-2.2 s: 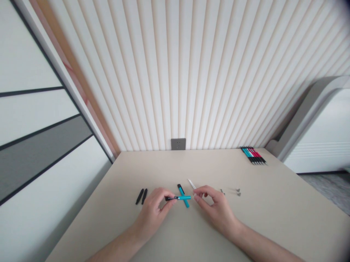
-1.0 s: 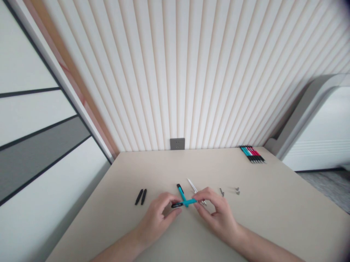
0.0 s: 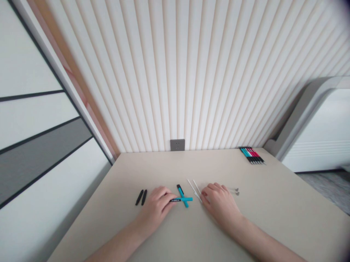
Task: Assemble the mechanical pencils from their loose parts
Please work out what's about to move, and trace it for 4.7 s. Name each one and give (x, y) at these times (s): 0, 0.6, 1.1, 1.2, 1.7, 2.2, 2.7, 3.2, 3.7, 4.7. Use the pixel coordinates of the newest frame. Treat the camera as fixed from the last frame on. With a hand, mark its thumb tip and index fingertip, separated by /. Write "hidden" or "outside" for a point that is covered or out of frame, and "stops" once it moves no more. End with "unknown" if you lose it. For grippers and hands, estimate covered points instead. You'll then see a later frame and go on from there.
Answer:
teal pencil barrel with black clip: (182, 199) (180, 196) (178, 192) (180, 197) (179, 195) (180, 197) (180, 196) (179, 195) (180, 196) (184, 204)
thin white refill tube: (197, 188) (196, 185) (194, 190) (195, 195) (193, 195) (194, 197) (198, 194) (200, 192) (199, 193) (204, 204)
silver cone tip: (237, 190) (237, 190) (237, 190) (237, 190) (237, 190) (237, 190) (237, 188) (237, 187) (214, 185) (223, 182)
left hand: (175, 203)/(179, 200) (173, 199)/(177, 197) (171, 196)/(175, 194) (173, 199)/(176, 197) (172, 198)/(175, 196) (173, 200)/(176, 198) (172, 200)/(175, 197) (173, 200)/(176, 197) (173, 200)/(176, 197) (177, 207)/(180, 205)
right hand: (205, 194)/(205, 199) (205, 187)/(205, 192) (202, 189)/(202, 193) (199, 195)/(199, 197) (200, 195)/(197, 198) (199, 201)/(195, 200) (226, 180)/(224, 182) (237, 186)/(238, 189) (218, 185)/(214, 185) (228, 184)/(222, 183)

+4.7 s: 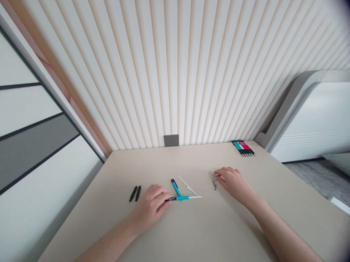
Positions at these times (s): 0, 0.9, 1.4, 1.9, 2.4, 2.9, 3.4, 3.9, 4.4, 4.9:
teal pencil barrel with black clip: (177, 199) (185, 221) (185, 219) (171, 187) (173, 189) (174, 191) (181, 200) (180, 198) stops
thin white refill tube: (195, 197) (202, 225) (201, 223) (188, 184) (190, 185) (190, 188) hidden hidden hidden hidden
black pencil grip section: (138, 193) (138, 193) (140, 190) (208, 181) (205, 184) (202, 187) (197, 199) (198, 195) stops
left hand: (170, 201)/(173, 200) (175, 221)/(175, 222) (175, 219)/(175, 218) (165, 192)/(168, 190) (166, 193)/(169, 191) (167, 195)/(171, 192) (173, 202)/(177, 199) stops
right hand: (220, 177)/(215, 176) (143, 194)/(139, 194) (143, 190)/(144, 188) (210, 182)/(204, 179) (208, 187)/(201, 185) (205, 189)/(199, 188) (199, 196)/(194, 195) (202, 191)/(200, 197) (201, 197)/(197, 193) (201, 198)/(197, 193)

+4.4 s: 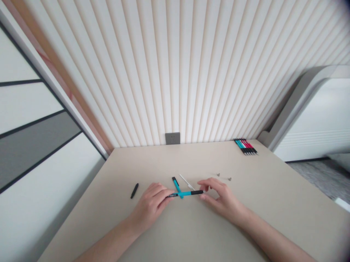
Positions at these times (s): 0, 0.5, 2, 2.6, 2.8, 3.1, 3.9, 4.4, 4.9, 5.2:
teal pencil barrel with black clip: (179, 194) (180, 195) (178, 187) (177, 188) (177, 187) (176, 186) (177, 189) (175, 185) (179, 191) (181, 196)
thin white refill tube: hidden hidden hidden hidden hidden (200, 181) (199, 191) (201, 185) hidden hidden
black pencil grip section: (197, 192) (197, 193) (194, 184) (195, 186) (194, 185) (193, 183) (192, 191) (192, 185) (197, 192) (198, 194)
silver cone tip: (218, 175) (218, 175) (203, 183) (204, 184) (205, 183) (206, 181) (204, 188) hidden hidden hidden
left hand: (172, 198)/(176, 195) (172, 199)/(176, 195) (167, 192)/(171, 188) (167, 192)/(171, 188) (167, 192)/(171, 188) (166, 190)/(170, 187) (167, 191)/(171, 187) (166, 189)/(169, 186) (169, 194)/(173, 191) (172, 200)/(174, 200)
right hand: (202, 195)/(198, 191) (202, 196)/(198, 191) (206, 185)/(204, 184) (207, 185)/(204, 184) (207, 183)/(204, 183) (208, 183)/(204, 183) (208, 190)/(200, 186) (206, 188)/(199, 185) (202, 191)/(202, 202) (203, 194)/(201, 201)

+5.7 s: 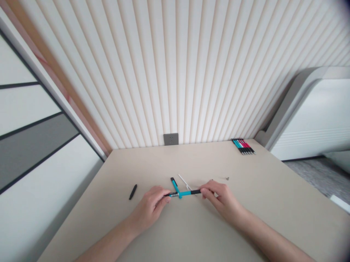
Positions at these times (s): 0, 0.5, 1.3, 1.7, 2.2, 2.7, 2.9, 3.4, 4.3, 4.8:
teal pencil barrel with black clip: (179, 194) (179, 193) (179, 193) (179, 193) (174, 188) (175, 189) (175, 187) (175, 189) (179, 196) (177, 192)
thin white refill tube: hidden hidden hidden hidden (192, 186) (193, 186) (194, 184) (194, 187) (195, 195) (194, 194)
black pencil grip section: (196, 192) (196, 191) (197, 191) (195, 193) (206, 185) (207, 185) (211, 182) (208, 184) (208, 196) (210, 197)
left hand: (169, 197)/(172, 199) (169, 197)/(173, 198) (169, 197)/(172, 197) (169, 195)/(172, 196) (167, 190)/(170, 190) (168, 192)/(171, 192) (168, 192)/(172, 193) (168, 193)/(171, 192) (170, 198)/(175, 197) (168, 195)/(172, 195)
right hand: (203, 191)/(199, 193) (202, 194)/(196, 188) (201, 194)/(196, 187) (200, 193)/(196, 193) (210, 187)/(205, 185) (212, 187)/(205, 181) (215, 186)/(211, 180) (214, 188)/(206, 181) (201, 197)/(194, 196) (201, 196)/(196, 198)

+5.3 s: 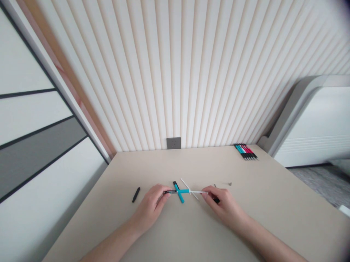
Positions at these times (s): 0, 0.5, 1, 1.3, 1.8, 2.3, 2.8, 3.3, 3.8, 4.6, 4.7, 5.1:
teal pencil barrel with black clip: (177, 191) (178, 199) (179, 203) (179, 201) (176, 196) (177, 196) (175, 191) (175, 193) (179, 200) (175, 193) stops
thin white refill tube: (197, 191) (197, 198) (197, 203) (197, 201) (195, 194) (196, 195) (193, 188) (195, 192) (195, 199) (194, 191) stops
black pencil grip section: (215, 199) (215, 204) (216, 208) (215, 205) (217, 200) (218, 196) (220, 191) (219, 195) (216, 203) (215, 187) (218, 190) (215, 191)
small metal spring: (217, 189) (217, 189) (217, 189) (217, 189) (217, 189) (212, 184) (206, 188) (203, 191) (197, 198) (198, 191) stops
left hand: (170, 195)/(172, 194) (170, 202)/(173, 202) (172, 205)/(171, 211) (172, 203)/(174, 204) (170, 198)/(172, 198) (171, 199)/(172, 198) (170, 195)/(170, 195) (170, 197)/(171, 196) (172, 203)/(174, 202) (170, 196)/(171, 196) stops
right hand: (204, 195)/(200, 199) (204, 201)/(196, 202) (204, 205)/(198, 208) (203, 201)/(200, 209) (217, 183)/(218, 187) (215, 183)/(215, 188) (208, 188)/(207, 192) (206, 191)/(204, 194) (202, 200)/(197, 195) (213, 184)/(205, 182) (211, 186)/(205, 182) (208, 191)/(203, 187)

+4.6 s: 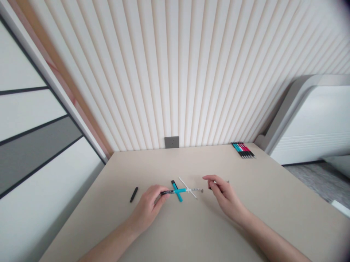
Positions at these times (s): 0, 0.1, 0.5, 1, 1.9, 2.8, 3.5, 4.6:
teal pencil barrel with black clip: (173, 191) (173, 191) (174, 192) (174, 192) (181, 202) (179, 196) (176, 200) (178, 203)
black pencil grip section: (212, 185) (215, 189) (213, 189) (212, 188) (201, 199) (195, 198) (192, 202) (195, 202)
left hand: (168, 195)/(169, 194) (168, 195)/(169, 194) (168, 196)/(170, 195) (168, 195)/(169, 194) (176, 204)/(177, 203) (174, 199)/(175, 197) (169, 206)/(171, 202) (172, 210)/(172, 205)
right hand: (211, 182)/(203, 180) (209, 184)/(202, 181) (205, 189)/(201, 185) (204, 189)/(201, 186) (194, 199)/(193, 193) (196, 199)/(193, 191) (196, 203)/(192, 204) (198, 204)/(195, 203)

